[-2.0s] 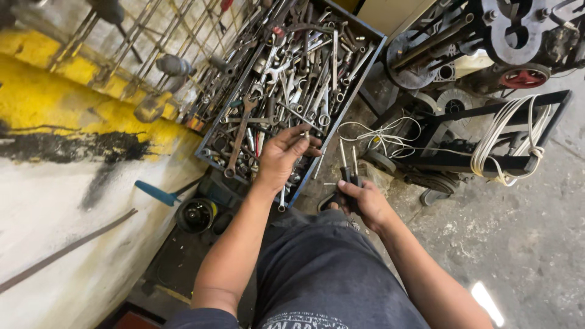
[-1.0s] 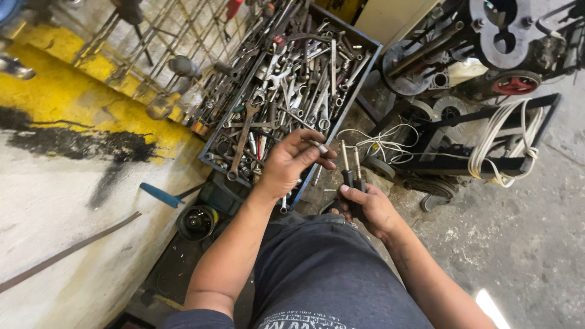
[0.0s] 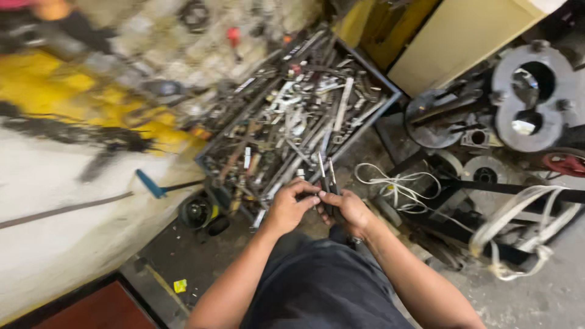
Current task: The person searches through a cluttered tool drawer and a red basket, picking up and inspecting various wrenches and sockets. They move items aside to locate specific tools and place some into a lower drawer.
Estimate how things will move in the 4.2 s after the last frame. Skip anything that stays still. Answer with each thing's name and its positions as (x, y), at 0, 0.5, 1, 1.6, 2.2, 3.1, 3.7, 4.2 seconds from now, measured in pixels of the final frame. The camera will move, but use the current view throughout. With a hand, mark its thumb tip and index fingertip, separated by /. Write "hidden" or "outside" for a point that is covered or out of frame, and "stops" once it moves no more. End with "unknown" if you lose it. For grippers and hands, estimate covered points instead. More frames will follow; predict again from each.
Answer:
pair of black-handled nut drivers: (329, 187) (389, 114) (376, 110) (355, 107) (361, 104) (361, 105) (363, 100) (364, 97)
left hand: (318, 200)/(318, 190) (320, 136)/(315, 130) (345, 129)/(337, 100) (338, 119)/(332, 103) (343, 135)/(325, 110) (338, 86)/(314, 67) (336, 87)/(318, 74) (341, 101)/(321, 96)
right hand: (323, 195)/(319, 201) (376, 113)/(376, 121) (364, 110)/(364, 114) (348, 111)/(357, 111) (352, 110)/(358, 107) (353, 110)/(359, 107) (353, 106)/(356, 105) (354, 104)/(356, 105)

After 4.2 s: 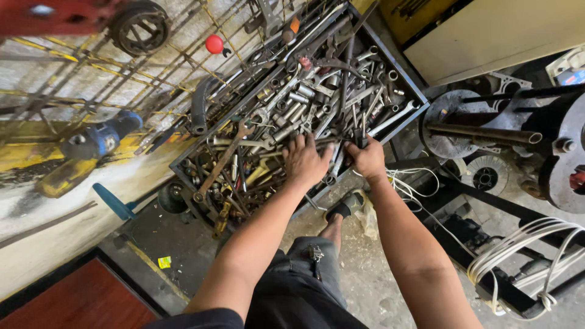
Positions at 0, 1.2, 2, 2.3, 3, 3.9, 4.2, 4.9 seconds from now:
pair of black-handled nut drivers: (359, 137) (357, 137) (357, 134) (360, 134) (360, 129) (208, 233) (193, 274) (210, 232)
left hand: (331, 146)/(308, 132) (295, 116)/(289, 121) (318, 167)/(306, 142) (314, 193)/(302, 163) (254, 181)/(255, 161) (219, 228)/(218, 222) (200, 265)/(201, 265) (219, 232)/(212, 230)
right hand: (346, 145)/(349, 144) (345, 146)/(350, 142) (346, 142)/(350, 139) (347, 140)/(350, 139) (348, 135)/(352, 137) (250, 249)/(245, 226) (225, 241)/(201, 226) (296, 197)/(269, 195)

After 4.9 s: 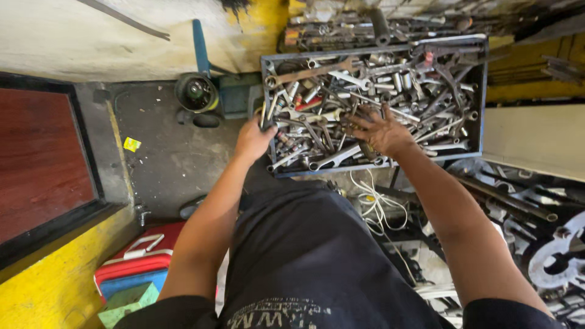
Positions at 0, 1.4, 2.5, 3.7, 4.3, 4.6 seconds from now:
pair of black-handled nut drivers: (266, 122) hidden hidden hidden (311, 97) (312, 106)
yellow-handled screwdriver: hidden (388, 155) (390, 131) (390, 161) (384, 159) (384, 155)
left hand: (276, 128)/(267, 122) (311, 127)/(309, 120) (305, 176)/(301, 168) (299, 122)/(304, 109) (322, 106)/(313, 96) (318, 117)/(310, 107)
right hand: (369, 147)/(345, 130) (383, 166)/(392, 150) (387, 141)/(397, 128) (382, 168)/(393, 157) (376, 168)/(386, 160) (381, 156)/(391, 159)

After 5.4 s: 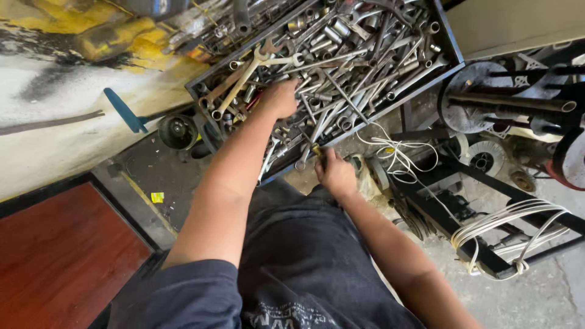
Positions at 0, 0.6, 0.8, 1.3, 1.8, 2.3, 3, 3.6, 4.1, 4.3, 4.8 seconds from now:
yellow-handled screwdriver: (318, 152) (321, 154) (324, 153) (340, 165) (328, 120) (311, 111) (307, 119) (313, 125) (305, 158) (319, 151) (317, 138)
large rusty combination wrench: (234, 77) (234, 77) (234, 77) (234, 77) (229, 88) (230, 86) (230, 86) (230, 86) (230, 86) (233, 84) (282, 97)
large pale combination wrench: (239, 83) (239, 83) (239, 83) (239, 83) (232, 115) (233, 130) (231, 133) (268, 153) (266, 161) stops
left hand: (297, 99)/(297, 78) (269, 165)/(277, 153) (260, 180)/(266, 170) (270, 146)/(268, 129) (265, 137)/(271, 116) (263, 149)/(273, 120) (259, 152)/(268, 123) (254, 165)/(261, 140) (250, 146)/(251, 124) (232, 113)/(222, 93) (272, 146)/(268, 113)
right hand: (317, 161)/(326, 151) (319, 162)/(326, 149) (323, 164)/(330, 151) (344, 177)/(345, 163) (326, 131)/(331, 117) (309, 116)/(315, 113) (305, 128)/(314, 117) (325, 137)/(319, 135) (305, 169)/(308, 152) (319, 163)/(322, 144) (313, 150)/(322, 128)

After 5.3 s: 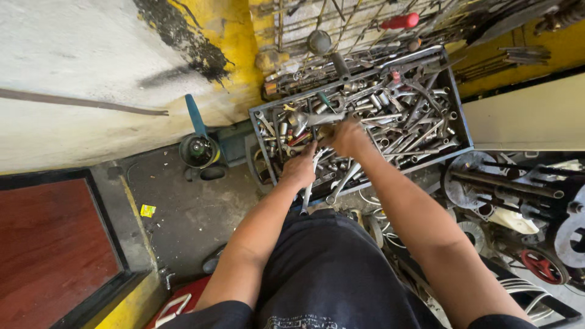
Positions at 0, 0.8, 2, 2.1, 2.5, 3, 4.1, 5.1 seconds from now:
yellow-handled screwdriver: (329, 140) (323, 145) (381, 165) (391, 178) (395, 207) (421, 173) (373, 194) hidden
left hand: (307, 172)/(311, 147) (305, 173)/(311, 140) (308, 166)/(310, 132) (315, 168)/(322, 137) (327, 177)/(344, 173) (312, 164)/(326, 160) (308, 168)/(321, 162) (302, 176)/(315, 157)
right hand: (323, 137)/(328, 132) (325, 159)/(329, 158) (393, 164)/(393, 166) (403, 182)/(403, 180) (405, 209)/(407, 205) (435, 189)/(438, 183) (384, 207)/(387, 199) (387, 185)/(386, 185)

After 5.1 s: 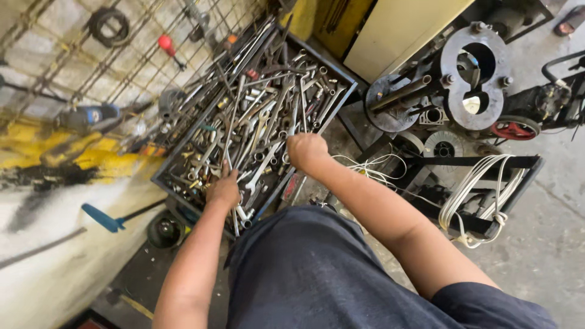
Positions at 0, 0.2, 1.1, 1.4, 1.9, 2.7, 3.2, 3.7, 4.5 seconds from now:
yellow-handled screwdriver: hidden hidden (297, 161) (315, 155) (267, 148) (248, 125) stops
left hand: (233, 194)/(235, 170) (233, 192)/(235, 168) (233, 189)/(237, 162) (236, 189)/(241, 167) (235, 191)/(240, 169) (242, 178)/(245, 166) (240, 176)/(242, 163) (234, 178)/(236, 162) (110, 61)/outside
right hand: (297, 149)/(299, 149) (295, 153)/(295, 151) (298, 166)/(309, 172) (322, 146)/(339, 159) (265, 160)/(271, 143) (288, 159)/(287, 149) (244, 62)/(254, 58) outside outside

